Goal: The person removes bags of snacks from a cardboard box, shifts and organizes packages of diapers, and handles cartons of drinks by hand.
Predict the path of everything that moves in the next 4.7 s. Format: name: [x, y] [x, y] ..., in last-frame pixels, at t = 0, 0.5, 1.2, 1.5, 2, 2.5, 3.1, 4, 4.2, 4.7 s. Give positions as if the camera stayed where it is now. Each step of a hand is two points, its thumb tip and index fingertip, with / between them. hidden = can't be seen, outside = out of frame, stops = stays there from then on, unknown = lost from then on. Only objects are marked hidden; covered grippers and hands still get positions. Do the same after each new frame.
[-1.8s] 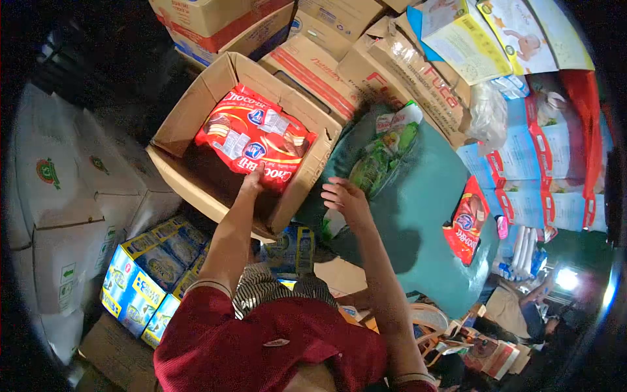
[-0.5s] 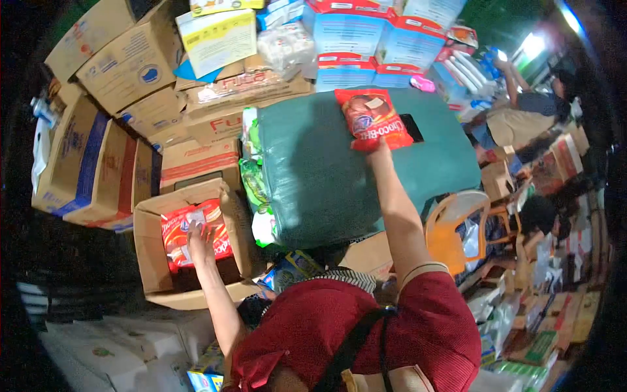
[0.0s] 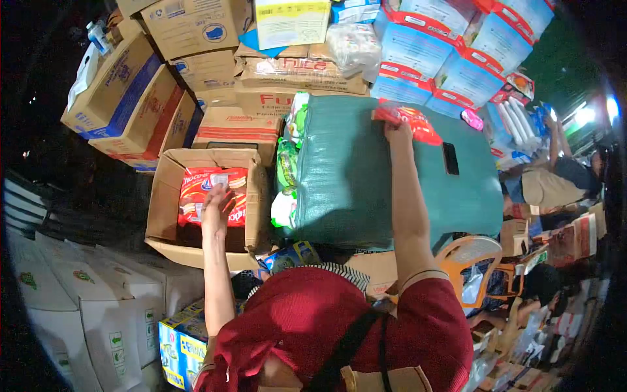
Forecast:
red Choco-Bit snack bag: [409, 122] [151, 179] [134, 223] [139, 219] [141, 209] [168, 177] [186, 206] [184, 214] [181, 210] [187, 192]
left hand: [220, 190]/[221, 183] [134, 227]/[144, 200] [124, 290]/[126, 250] [130, 269]/[131, 248] [141, 250]/[140, 234] [140, 264]/[143, 241] [176, 242]/[180, 233] [184, 229]/[185, 226] [181, 220]/[178, 219] [184, 203]/[186, 201]
right hand: [401, 113]/[398, 108] [160, 174]/[154, 164] [162, 184]/[158, 181] [162, 183]/[157, 179] [166, 201]/[164, 204] [189, 156]/[183, 157] [194, 183]/[193, 182] [208, 208]/[209, 208] [221, 205]/[220, 206] [215, 190]/[215, 190]

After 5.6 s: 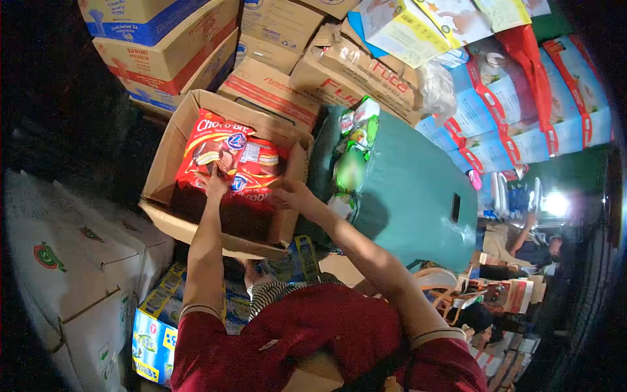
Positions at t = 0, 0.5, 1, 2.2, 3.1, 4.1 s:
left hand: [233, 181]/[213, 164] [229, 188]/[211, 172] [245, 214]/[242, 207] [331, 308]/[317, 302] [316, 350]/[304, 351] [297, 363]/[289, 361]
right hand: [274, 191]/[270, 188] [260, 203]/[255, 202] [288, 222]/[287, 219] [363, 280]/[354, 279] [366, 280]/[360, 278] [373, 253]/[366, 244]

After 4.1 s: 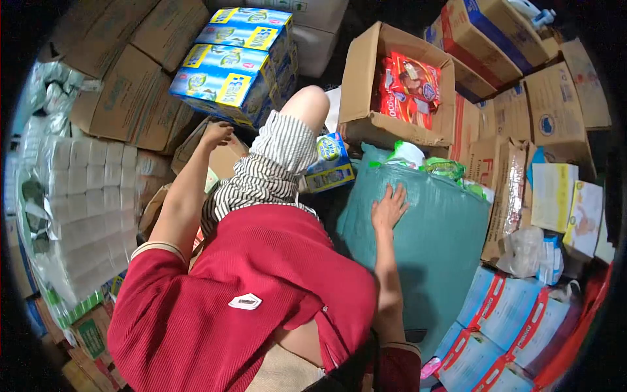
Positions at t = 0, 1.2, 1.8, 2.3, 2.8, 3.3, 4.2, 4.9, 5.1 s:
left hand: [233, 128]/[233, 125] [260, 163]/[259, 157] [241, 221]/[242, 216] [251, 216]/[250, 214] [266, 213]/[270, 212] [268, 251]/[270, 244] [278, 257]/[277, 253] [277, 240]/[276, 240] [286, 235]/[284, 234]
right hand: [378, 202]/[392, 185] [318, 200]/[324, 193] [293, 256]/[296, 257] [279, 246]/[285, 248] [279, 200]/[281, 204] [302, 245]/[308, 248] [305, 251]/[310, 248] [303, 238]/[309, 233] [306, 236]/[308, 232]

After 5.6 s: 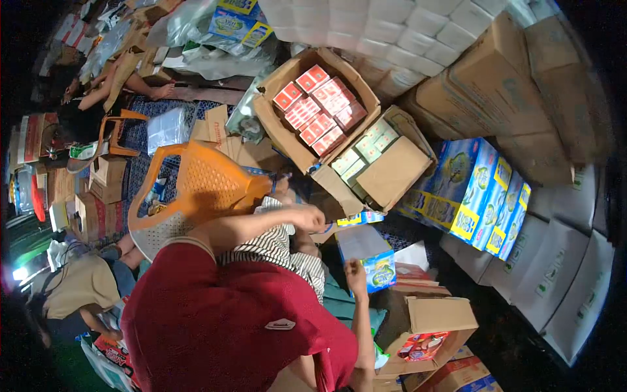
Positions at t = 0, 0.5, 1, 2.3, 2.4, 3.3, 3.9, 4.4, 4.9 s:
green Karoo diaper pack with white label: [245, 116] [245, 116] [245, 116] [163, 84] [154, 78] [236, 79] [343, 100] [260, 56] [208, 17]
left hand: [317, 229]/[317, 228] [237, 126]/[241, 128] [234, 115]/[239, 117] [111, 59]/[116, 62] [65, 64]/[80, 58] unknown
right hand: [347, 264]/[348, 263] [335, 174]/[332, 175] [337, 162]/[337, 164] [262, 137]/[283, 117] [270, 122]/[298, 96] unknown

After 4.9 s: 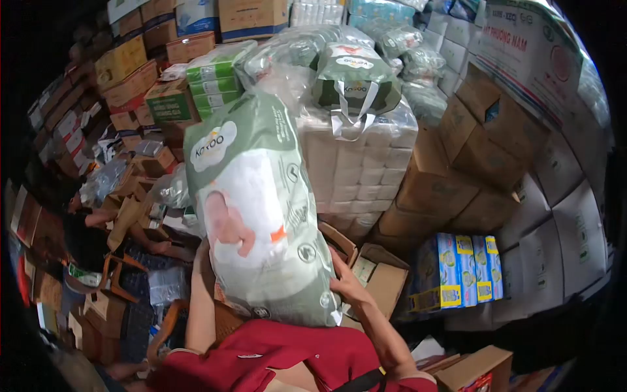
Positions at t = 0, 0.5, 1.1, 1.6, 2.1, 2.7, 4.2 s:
green Karoo diaper pack with white label: [260, 211] [241, 76] [293, 73] [299, 78] [293, 72] stops
green Karoo diaper pack: [355, 78] [355, 78] [355, 78] [355, 78] [355, 64] [363, 70] [513, 249]
left hand: [211, 245]/[216, 218] [197, 58]/[208, 60] [272, 54]/[279, 58] [271, 53]/[276, 61] [294, 61]/[300, 51] [295, 61]/[301, 50] [327, 52]/[332, 31]
right hand: [324, 283]/[320, 246] [272, 80]/[271, 86] [322, 70]/[315, 75] [353, 87]/[376, 76] [341, 92]/[342, 103] [352, 118]/[352, 124] [583, 230]/[595, 214]

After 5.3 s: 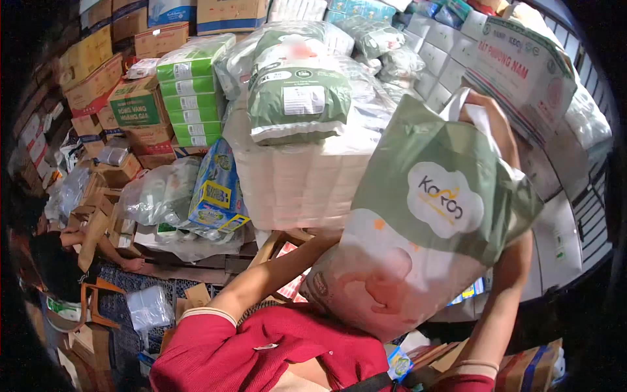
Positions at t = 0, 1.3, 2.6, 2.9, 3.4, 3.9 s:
green Karoo diaper pack with white label: [297, 86] [297, 86] [316, 81] [308, 81] [310, 82] [299, 85]
green Karoo diaper pack: [416, 220] [406, 90] [381, 84] [374, 83] [379, 94] [379, 94]
left hand: [360, 252]/[375, 239] [383, 57]/[391, 67] [296, 63]/[287, 48] [283, 68]/[276, 54] [298, 120]/[283, 90] [306, 118]/[269, 91]
right hand: [522, 231]/[520, 225] [455, 96]/[433, 98] [377, 90]/[389, 82] [368, 88]/[380, 81] [340, 86]/[356, 69] [335, 90]/[350, 74]

